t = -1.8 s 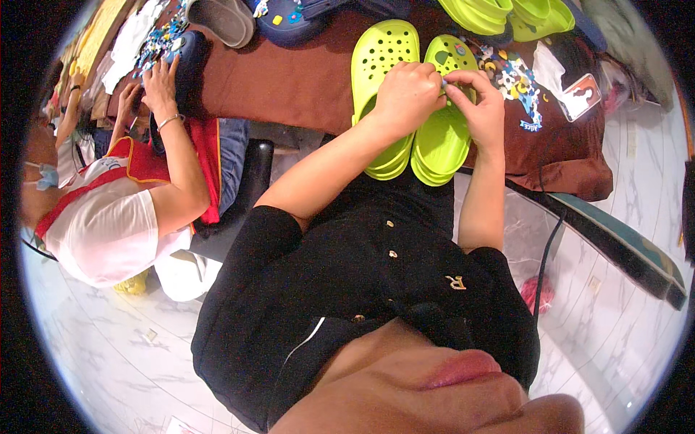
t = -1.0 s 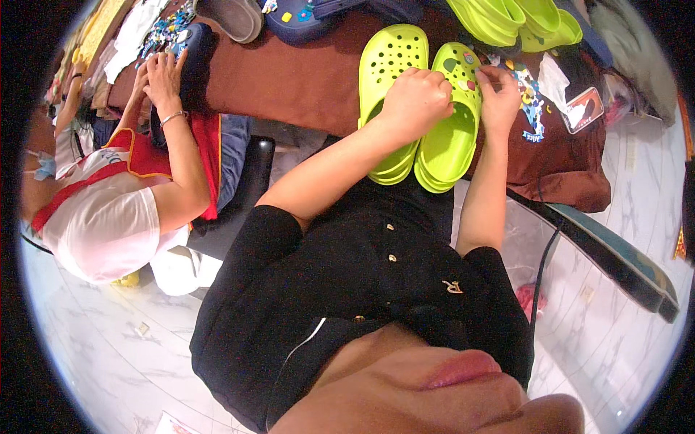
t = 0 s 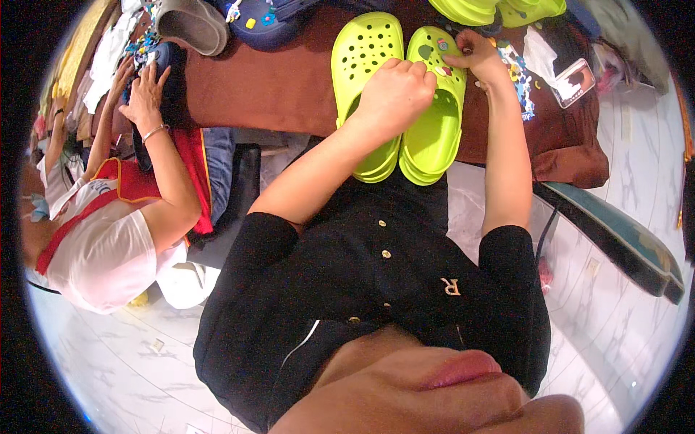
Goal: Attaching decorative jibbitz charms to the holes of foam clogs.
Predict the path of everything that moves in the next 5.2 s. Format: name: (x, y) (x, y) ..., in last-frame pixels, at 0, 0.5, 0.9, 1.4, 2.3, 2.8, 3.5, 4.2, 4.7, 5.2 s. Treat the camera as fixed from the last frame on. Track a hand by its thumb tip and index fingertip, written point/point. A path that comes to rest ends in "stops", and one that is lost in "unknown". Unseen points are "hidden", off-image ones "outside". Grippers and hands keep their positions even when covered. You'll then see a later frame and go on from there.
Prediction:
white and blue cartoon charm: hidden hidden hidden hidden (483, 89) (501, 90) (375, 24) stops
left hand: (420, 93)/(416, 89) (422, 88)/(417, 85) (426, 94)/(418, 85) (428, 90)/(419, 80) (427, 95)/(418, 85) (421, 85)/(419, 59) (369, 24)/(364, 16) (379, 32)/(373, 21) (377, 31)/(374, 21) (375, 26)/(371, 21)
right hand: (444, 61)/(454, 48) (440, 58)/(454, 42) (448, 59)/(463, 57) (499, 105)/(504, 109) (470, 86)/(489, 80) (497, 93)/(504, 82) (381, 24)/(383, 18) (378, 27)/(387, 20) (381, 30)/(386, 22) (383, 30)/(386, 24)

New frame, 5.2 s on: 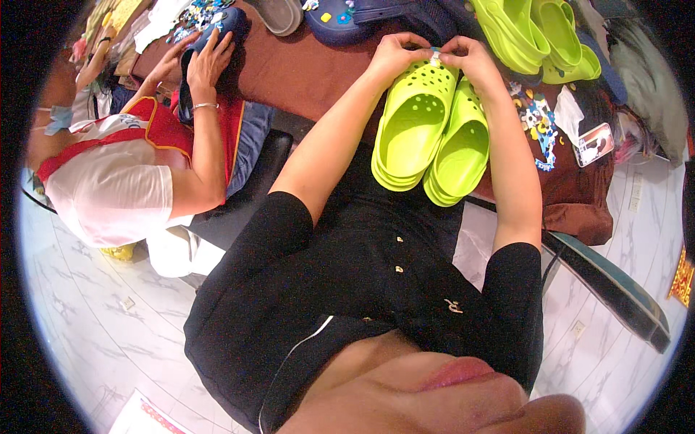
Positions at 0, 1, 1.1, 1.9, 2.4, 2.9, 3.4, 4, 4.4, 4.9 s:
left hand: (433, 54)/(429, 48) (433, 59)/(423, 53) (434, 58)/(424, 51) (434, 59)/(429, 47) (436, 59)/(431, 48) (437, 62)/(428, 49) (434, 56)/(425, 46) (429, 42)/(419, 44) (420, 46)/(418, 43) (417, 47)/(418, 45)
right hand: (439, 59)/(442, 54) (437, 58)/(445, 54) (437, 57)/(446, 54) (435, 61)/(449, 53) (438, 60)/(453, 55) (431, 59)/(446, 50) (432, 55)/(445, 50) (534, 119)/(536, 121) (529, 138)/(533, 136) (510, 118)/(519, 114)

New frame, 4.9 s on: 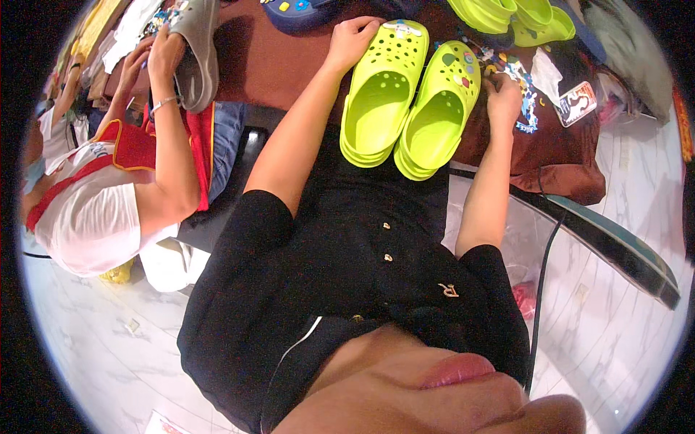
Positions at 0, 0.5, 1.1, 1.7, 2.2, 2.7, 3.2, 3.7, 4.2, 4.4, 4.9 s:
teal heart charm: hidden hidden (416, 56) (398, 46) (386, 40) (383, 40) (387, 40) (385, 46) (384, 45) (387, 41) (389, 39)
left hand: (379, 23)/(381, 21) (380, 23)/(385, 20) (379, 24)/(384, 21) (383, 27)/(386, 24) (382, 27)/(381, 21) (389, 39)/(385, 23) (389, 43)/(390, 22) (383, 48)/(387, 24) (383, 43)/(380, 16) (387, 43)/(373, 22) (378, 47)/(386, 34)
right hand: (486, 84)/(496, 80) (499, 86)/(506, 81) (423, 58)/(428, 48) (400, 44)/(408, 36) (385, 40)/(397, 34) (389, 39)/(394, 36) (403, 57)/(392, 48) (403, 54)/(395, 49) (404, 53)/(395, 43) (395, 79)/(394, 60) (396, 85)/(397, 62)

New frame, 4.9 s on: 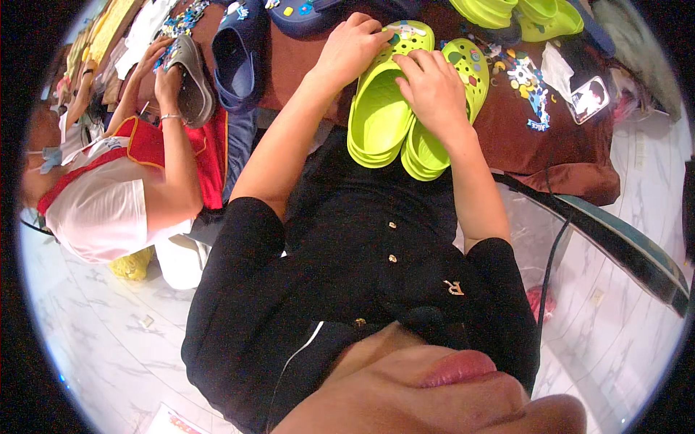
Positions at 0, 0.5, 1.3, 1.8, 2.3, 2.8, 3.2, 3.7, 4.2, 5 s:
left hand: (382, 46)/(389, 33) (377, 42)/(389, 30) (379, 52)/(385, 40) (372, 62)/(372, 57) (376, 56)/(374, 55) (375, 56)/(372, 53) (379, 42)/(378, 38) (389, 43)/(377, 34) (388, 44)/(382, 37) (393, 41)/(385, 22)

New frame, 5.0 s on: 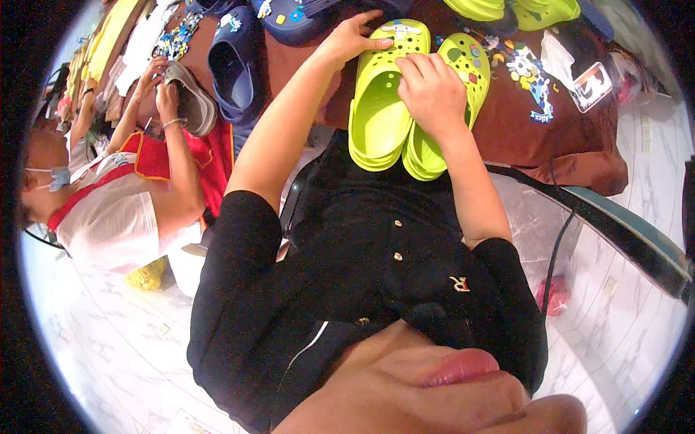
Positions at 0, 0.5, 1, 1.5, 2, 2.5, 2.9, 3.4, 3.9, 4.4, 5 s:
left hand: (392, 41)/(382, 22) (400, 56)/(395, 29) (402, 52)/(393, 24) (398, 43)/(387, 25) (388, 37)/(381, 33) (383, 45)/(384, 35) (382, 52)/(381, 41) (377, 57)/(388, 44) (368, 56)/(387, 40) (369, 51)/(369, 26) (385, 56)/(376, 32)
right hand: (406, 81)/(402, 65) (406, 80)/(404, 63) (401, 76)/(399, 57) (409, 80)/(403, 63) (409, 80)/(404, 64) (410, 81)/(403, 64) (409, 81)/(405, 64) (408, 80)/(406, 65) (401, 51)/(389, 41) (403, 57)/(390, 45) (400, 60)/(396, 52)

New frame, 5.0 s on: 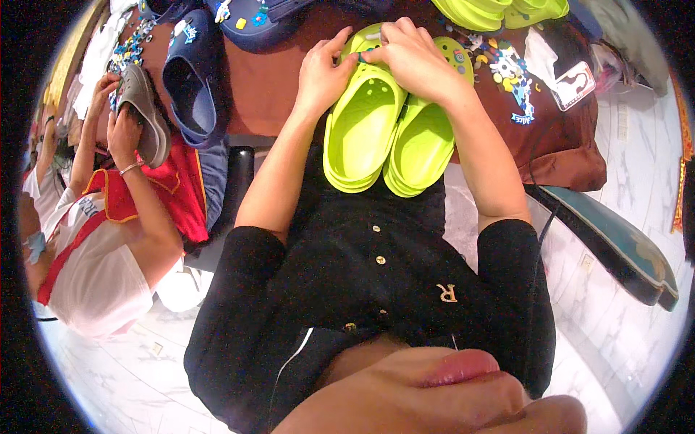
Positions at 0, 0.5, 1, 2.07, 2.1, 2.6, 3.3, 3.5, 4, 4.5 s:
lime green foam clog: (365, 109) (364, 107) (364, 101) (366, 97) (365, 98) (365, 103) (369, 96) (370, 96) (369, 99) (355, 94)
lime green foam clog: (427, 119) (427, 119) (427, 119) (427, 119) (427, 119) (427, 119) (427, 119) (427, 119) (427, 122) (416, 102)
white and blue cartoon charm: hidden hidden hidden (381, 26) (379, 27) (382, 26) (386, 23) (385, 25) (387, 30) (364, 20)
teal heart charm: (361, 56) (360, 50) (355, 45) (367, 46) (366, 47) (367, 51) (370, 39) (369, 40) (367, 44) (342, 39)
left hand: (358, 58)/(348, 30) (355, 50)/(344, 28) (352, 43)/(345, 35) (365, 44)/(360, 38) (365, 44)/(360, 38) (362, 49)/(351, 35) (361, 36)/(361, 37) (356, 30)/(360, 34) (371, 47)/(355, 39) (343, 41)/(337, 34)
right hand: (376, 65)/(371, 54) (378, 59)/(367, 52) (360, 46)/(366, 20) (368, 48)/(360, 21) (368, 48)/(360, 21) (364, 51)/(356, 25) (376, 37)/(370, 17) (387, 28)/(381, 11) (451, 105)/(464, 76) (439, 99)/(432, 73)

